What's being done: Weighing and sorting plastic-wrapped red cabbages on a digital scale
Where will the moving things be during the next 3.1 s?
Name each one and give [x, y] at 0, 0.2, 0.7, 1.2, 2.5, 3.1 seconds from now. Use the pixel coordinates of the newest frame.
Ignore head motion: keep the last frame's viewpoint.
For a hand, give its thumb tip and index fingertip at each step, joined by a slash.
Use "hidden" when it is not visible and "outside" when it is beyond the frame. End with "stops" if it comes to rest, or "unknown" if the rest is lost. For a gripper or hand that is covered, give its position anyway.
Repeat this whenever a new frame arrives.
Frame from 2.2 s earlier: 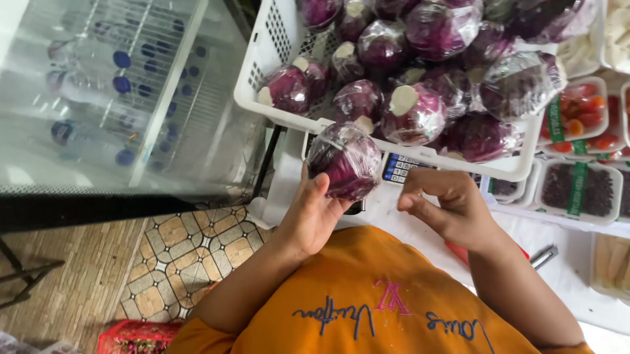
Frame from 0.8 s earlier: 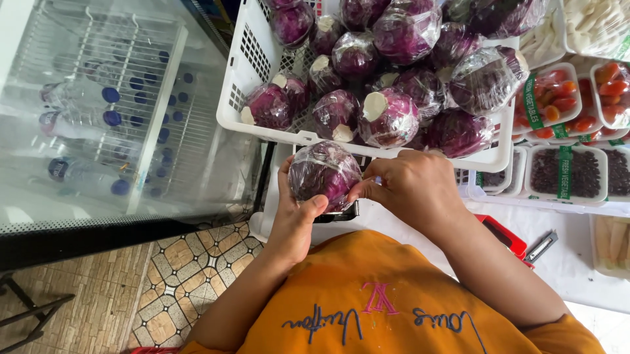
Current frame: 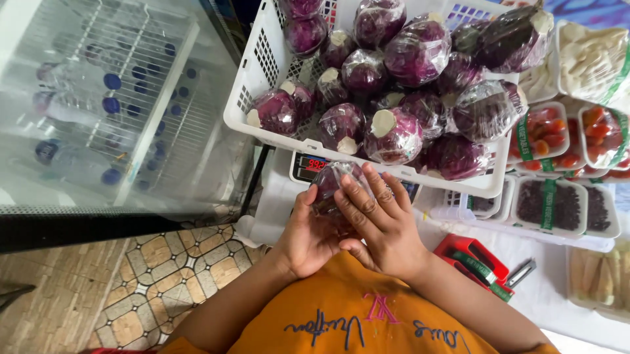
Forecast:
plastic-wrapped red cabbage: [341, 195] [344, 196] [487, 204] [518, 240] [509, 238] [509, 216]
large plastic-wrapped red cabbage: [275, 112] [275, 112] [285, 108] [295, 103] [440, 81] [440, 81]
small plastic-wrapped red cabbage: [298, 98] [298, 98] [298, 98] [298, 98] [298, 98] [303, 76]
left hand: [310, 186]/[352, 198] [315, 186]/[359, 190] [326, 113]/[310, 69] [299, 138]/[291, 91] [336, 71]/[353, 43] [301, 107]/[304, 53]
right hand: [342, 249]/[336, 195] [353, 251]/[347, 208] [489, 250]/[499, 173] [580, 272]/[525, 198] [574, 257]/[502, 197] [556, 227]/[513, 196]

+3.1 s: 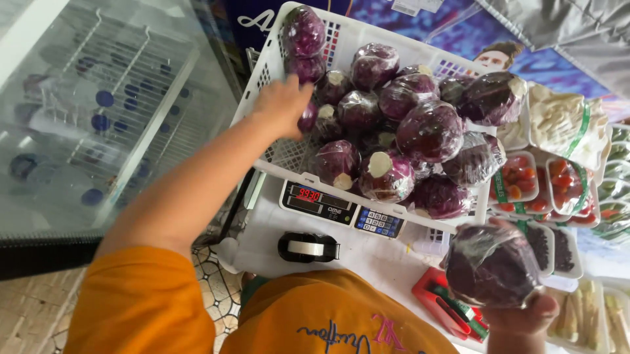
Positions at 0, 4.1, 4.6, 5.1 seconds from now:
plastic-wrapped red cabbage: [492, 265] [320, 89] [279, 143] [276, 147]
plastic-wrapped red cabbage: [491, 98] [212, 278] [180, 273] [190, 273]
small plastic-wrapped red cabbage: [303, 115] [289, 124] stops
left hand: [298, 143]/[304, 93] [162, 289]/[214, 250] [139, 288]/[157, 251] [153, 282]/[178, 234]
right hand: [533, 279]/[495, 246] [307, 103]/[310, 52] [260, 151]/[257, 123] [264, 160]/[259, 125]

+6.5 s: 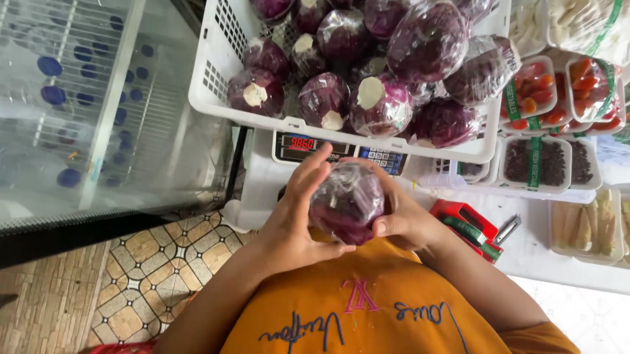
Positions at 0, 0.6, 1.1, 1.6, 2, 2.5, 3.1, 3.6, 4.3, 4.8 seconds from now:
plastic-wrapped red cabbage: [346, 203] [310, 208] [285, 221] [272, 226] [277, 222] [309, 213] [319, 189] [313, 191] [308, 218] [295, 226]
left hand: [356, 246]/[325, 160] [282, 211]/[319, 179] [279, 246]/[273, 196] [261, 243]/[260, 206] [266, 236]/[266, 198] [280, 215]/[299, 189] [307, 196]/[294, 173] [312, 202]/[283, 178] [259, 215]/[312, 179] [262, 202]/[324, 198]
right hand: [370, 237]/[345, 157] [351, 236]/[359, 182] [330, 199]/[332, 196] [343, 197]/[349, 201] [345, 202]/[348, 207] [358, 198]/[360, 199] [355, 212]/[364, 221] [335, 207]/[348, 212] [384, 195]/[378, 198] [384, 201]/[383, 209]

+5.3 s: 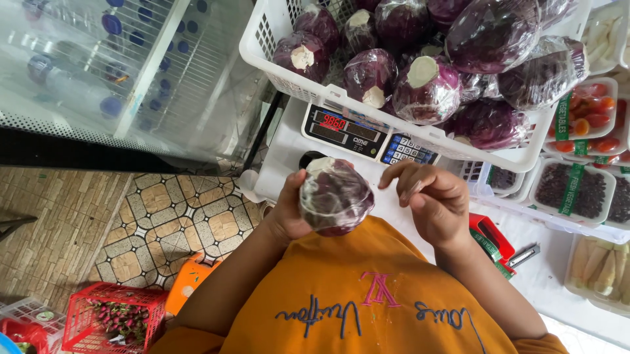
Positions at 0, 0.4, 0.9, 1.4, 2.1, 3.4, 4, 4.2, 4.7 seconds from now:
plastic-wrapped red cabbage: [336, 196] [341, 182] [340, 174] [358, 181] [368, 183] [351, 184] [348, 179] [344, 178] [347, 193]
left hand: [305, 170]/[350, 164] [314, 183]/[328, 149] [309, 170]/[324, 139] [326, 193]/[339, 142] [328, 181]/[346, 159] [358, 223]/[337, 148] [363, 217]/[334, 147] [365, 214]/[329, 144] [352, 237]/[333, 157]
right hand: [409, 198]/[406, 201] [392, 192]/[395, 206] [391, 184]/[388, 196] [424, 177]/[414, 177] [408, 169]/[420, 168] [388, 186]/[399, 200] [362, 188]/[383, 190] [359, 186]/[395, 186] [362, 205]/[383, 145]

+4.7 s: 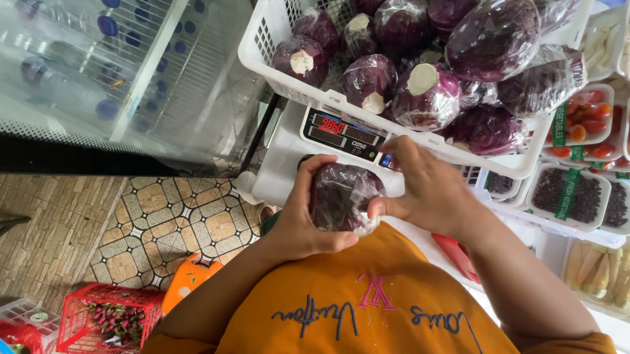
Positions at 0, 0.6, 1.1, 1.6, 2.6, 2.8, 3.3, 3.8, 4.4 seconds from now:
plastic-wrapped red cabbage: [346, 198] [338, 184] [363, 176] [384, 182] outside outside outside stops
large plastic-wrapped red cabbage: [492, 40] [492, 40] [492, 40] [492, 40] [492, 40] [492, 40] [499, 21] [342, 101] [334, 115]
left hand: [352, 241]/[332, 160] [299, 162]/[358, 172] [311, 161]/[387, 194] [355, 191]/[362, 166] outside outside [268, 75]/[271, 49] [308, 51]/[368, 84] [298, 109]/[349, 76]
right hand: [362, 208]/[383, 147] [427, 165]/[393, 128] [363, 222]/[385, 146] [383, 226]/[407, 151] [443, 173]/[460, 156] [452, 63]/[532, 12] [459, 34]/outside [315, 148]/[321, 166] [323, 136]/[366, 69]

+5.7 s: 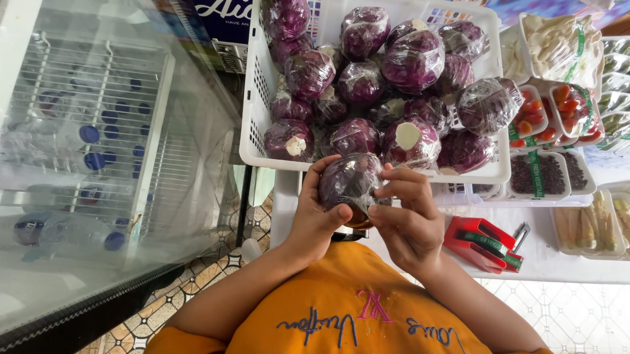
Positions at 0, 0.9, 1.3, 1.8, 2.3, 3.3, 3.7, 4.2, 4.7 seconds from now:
large plastic-wrapped red cabbage: [353, 188] [292, 192] [270, 227] [267, 232] [266, 230] [335, 200] [359, 188] [372, 182] [362, 182]
left hand: [350, 213]/[340, 158] [290, 168]/[343, 175] [257, 180]/[335, 203] [253, 185]/[329, 210] [261, 181]/[327, 214] [307, 204]/[337, 158] [344, 211]/[348, 151] [365, 215]/[358, 151] [358, 222]/[346, 150]
right hand: [371, 215]/[369, 209] [366, 222]/[367, 207] [358, 229]/[358, 226] [360, 228]/[365, 232] [375, 230]/[381, 235] [390, 222]/[392, 219] [413, 226]/[411, 192] [387, 212]/[396, 171] [370, 205]/[381, 165]

